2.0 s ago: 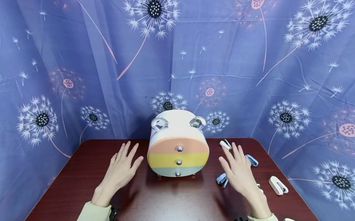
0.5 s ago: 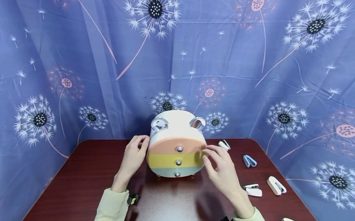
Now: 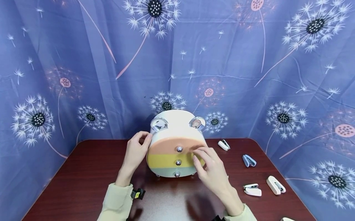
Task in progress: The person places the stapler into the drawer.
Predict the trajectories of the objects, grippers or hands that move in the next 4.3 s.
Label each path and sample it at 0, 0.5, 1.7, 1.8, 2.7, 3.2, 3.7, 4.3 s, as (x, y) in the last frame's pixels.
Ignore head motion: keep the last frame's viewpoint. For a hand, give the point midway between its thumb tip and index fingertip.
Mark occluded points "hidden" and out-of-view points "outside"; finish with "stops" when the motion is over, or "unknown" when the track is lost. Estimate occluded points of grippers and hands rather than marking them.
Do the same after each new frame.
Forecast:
peach drawer with silver knob: (177, 146) (177, 146) (177, 146) (177, 147) (179, 156) (179, 160) (179, 163) (180, 164)
right hand: (195, 154) (187, 151) (179, 150) (179, 151) (182, 165) (183, 172) (183, 179) (183, 181)

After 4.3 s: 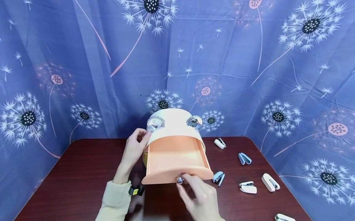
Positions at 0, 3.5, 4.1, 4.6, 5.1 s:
pale pink mini stapler: (285, 218) hidden (255, 177) (232, 163) (199, 154)

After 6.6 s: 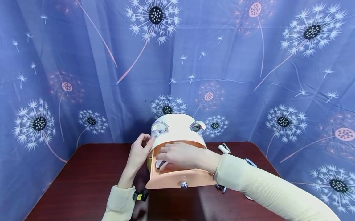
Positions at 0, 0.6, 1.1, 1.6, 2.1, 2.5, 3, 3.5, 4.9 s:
pale pink mini stapler: (249, 197) (249, 197) (249, 197) (249, 197) (249, 197) (249, 197) (253, 195) (253, 193) (235, 173)
right hand: (161, 165) (166, 162) (184, 158) (231, 164) (253, 177) (256, 187) (253, 195) (253, 195) (234, 173)

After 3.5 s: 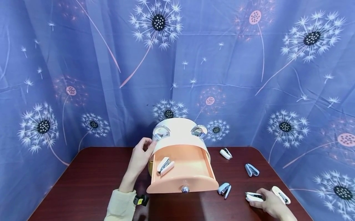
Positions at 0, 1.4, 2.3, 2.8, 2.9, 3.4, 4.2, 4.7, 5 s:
pale pink mini stapler: (255, 198) (236, 177) (224, 166) (202, 163) (200, 161) (186, 164) (182, 164) stops
right hand: (255, 200) (235, 177) (222, 166) (201, 165) (199, 164) (185, 165) (181, 165) (182, 160) (192, 158)

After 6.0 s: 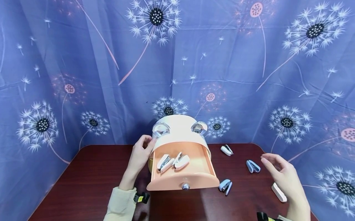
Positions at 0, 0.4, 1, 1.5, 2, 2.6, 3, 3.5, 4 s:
pale pink mini stapler: (279, 193) (279, 193) (279, 193) (278, 190) (279, 190) (268, 170) (246, 160) (220, 160) (208, 157)
right hand: (263, 159) (270, 167) (275, 178) (278, 188) (279, 190) (266, 167) (245, 159) (219, 160) (206, 157)

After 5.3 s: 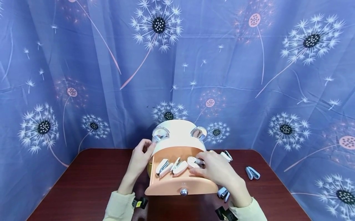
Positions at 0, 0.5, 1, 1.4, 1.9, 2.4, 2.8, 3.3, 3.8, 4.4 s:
peach drawer with silver knob: (180, 176) (180, 176) (180, 176) (180, 176) (180, 175) (180, 172) (179, 164) (179, 158) stops
right hand: (194, 167) (202, 163) (196, 173) (186, 186) (182, 195) (183, 185) (183, 173) (181, 164) (180, 159) (183, 162)

